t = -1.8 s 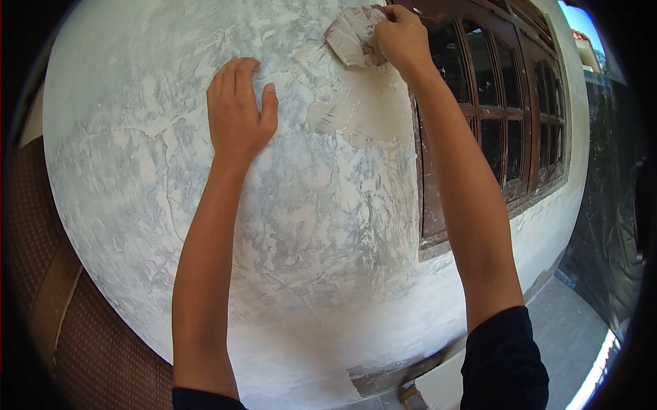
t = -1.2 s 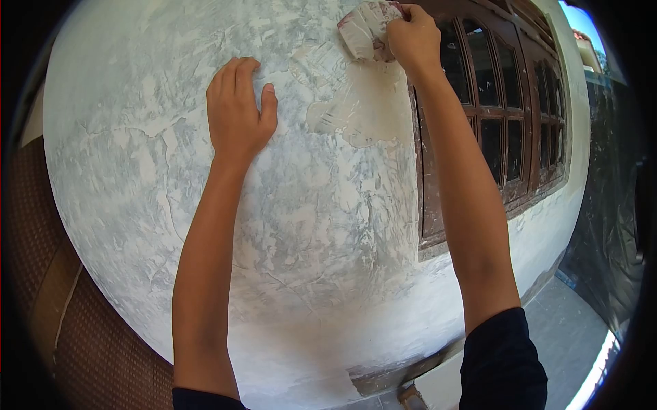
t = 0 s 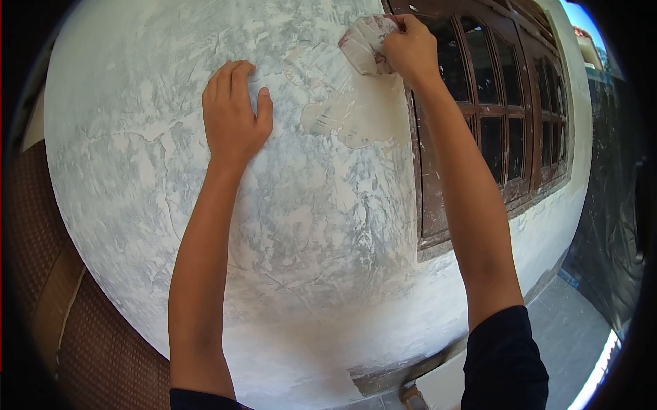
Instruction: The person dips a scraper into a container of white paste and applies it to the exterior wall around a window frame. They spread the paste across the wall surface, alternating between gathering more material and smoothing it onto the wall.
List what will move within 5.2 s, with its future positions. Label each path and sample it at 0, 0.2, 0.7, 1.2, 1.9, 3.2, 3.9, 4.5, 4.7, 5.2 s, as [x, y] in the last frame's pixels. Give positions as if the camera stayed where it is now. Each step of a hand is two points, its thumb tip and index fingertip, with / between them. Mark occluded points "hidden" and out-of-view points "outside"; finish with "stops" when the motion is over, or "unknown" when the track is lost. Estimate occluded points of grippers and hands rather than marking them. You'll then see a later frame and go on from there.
paste-covered flat polygonal scraper: [369, 45] [361, 61] [394, 39] [372, 61] [382, 37] [385, 30] [382, 52] [392, 57] [425, 44] [432, 106]
left hand: [259, 90]/[252, 64] [260, 91]/[253, 65] [259, 90]/[251, 64] [260, 91]/[252, 67] [258, 90]/[252, 67] [253, 90]/[250, 66] [253, 90]/[251, 67] [254, 91]/[252, 67] [253, 90]/[251, 66] [298, 136]/[294, 103]
right hand: [392, 34]/[389, 19] [389, 38]/[381, 23] [410, 31]/[406, 19] [395, 38]/[386, 27] [395, 20]/[382, 12] [404, 16]/[394, 4] [407, 29]/[394, 17] [418, 40]/[409, 28] [441, 42]/[437, 32] [455, 100]/[449, 88]

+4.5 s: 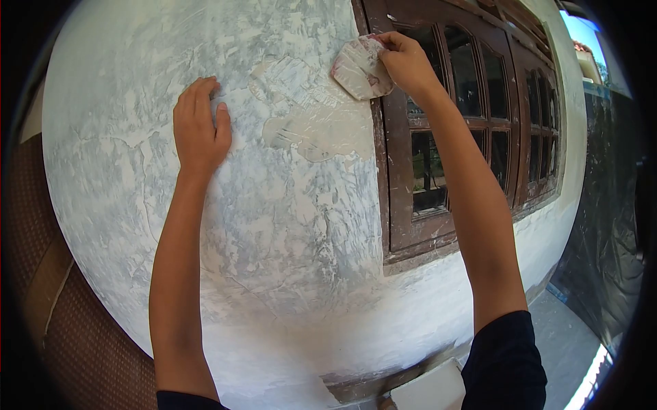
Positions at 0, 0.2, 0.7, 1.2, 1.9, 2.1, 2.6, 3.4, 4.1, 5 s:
paste-covered flat polygonal scraper: [361, 69] [398, 54] [401, 119] [401, 254] [428, 372] [425, 390] outside outside outside outside
left hand: [219, 106]/[218, 83] [218, 105]/[217, 82] [253, 151]/[248, 120] [351, 303]/[359, 290] [398, 389]/[400, 384] [395, 402]/[397, 396] outside outside stops
right hand: [388, 50]/[382, 38] [415, 52]/[413, 42] [425, 112]/[420, 100] [422, 251]/[420, 239] [438, 370]/[439, 365] [434, 388]/[436, 384] outside/[427, 409] outside outside/[421, 407] outside

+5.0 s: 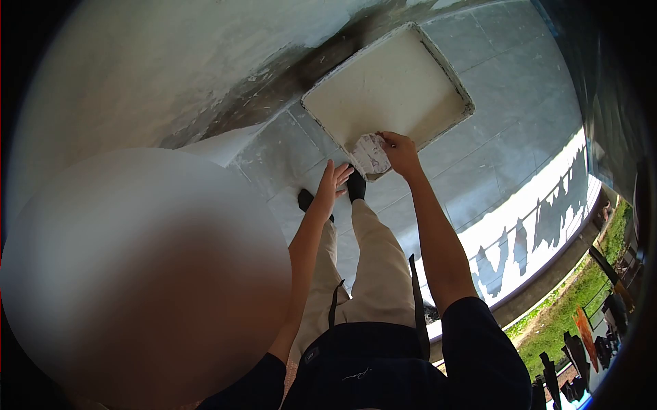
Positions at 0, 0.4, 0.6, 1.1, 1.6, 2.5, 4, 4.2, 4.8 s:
paste-covered flat polygonal scraper: [372, 154] [367, 144] [357, 113] hidden hidden hidden hidden hidden hidden
left hand: [330, 160]/[347, 164] [317, 156]/[338, 159] [293, 141]/[319, 142] [64, 97]/[84, 54] unknown
right hand: [382, 145]/[379, 134] [384, 138]/[380, 128] [380, 114]/[377, 102] unknown

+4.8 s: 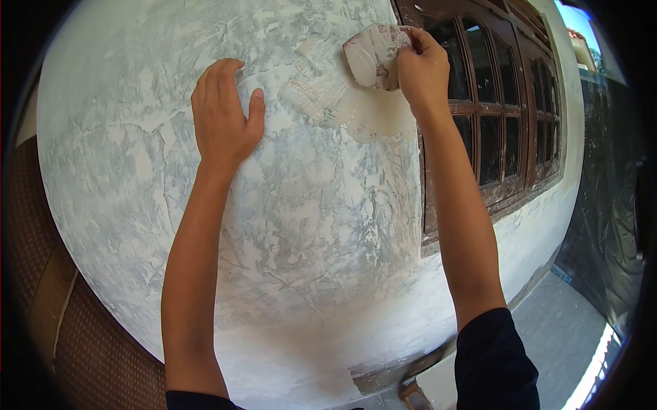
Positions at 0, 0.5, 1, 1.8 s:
paste-covered flat polygonal scraper: [376, 57] [362, 61] [393, 38] [371, 52]
right hand: [394, 50]/[390, 33] [387, 47]/[382, 28] [411, 32]/[405, 14] [400, 34]/[394, 15]

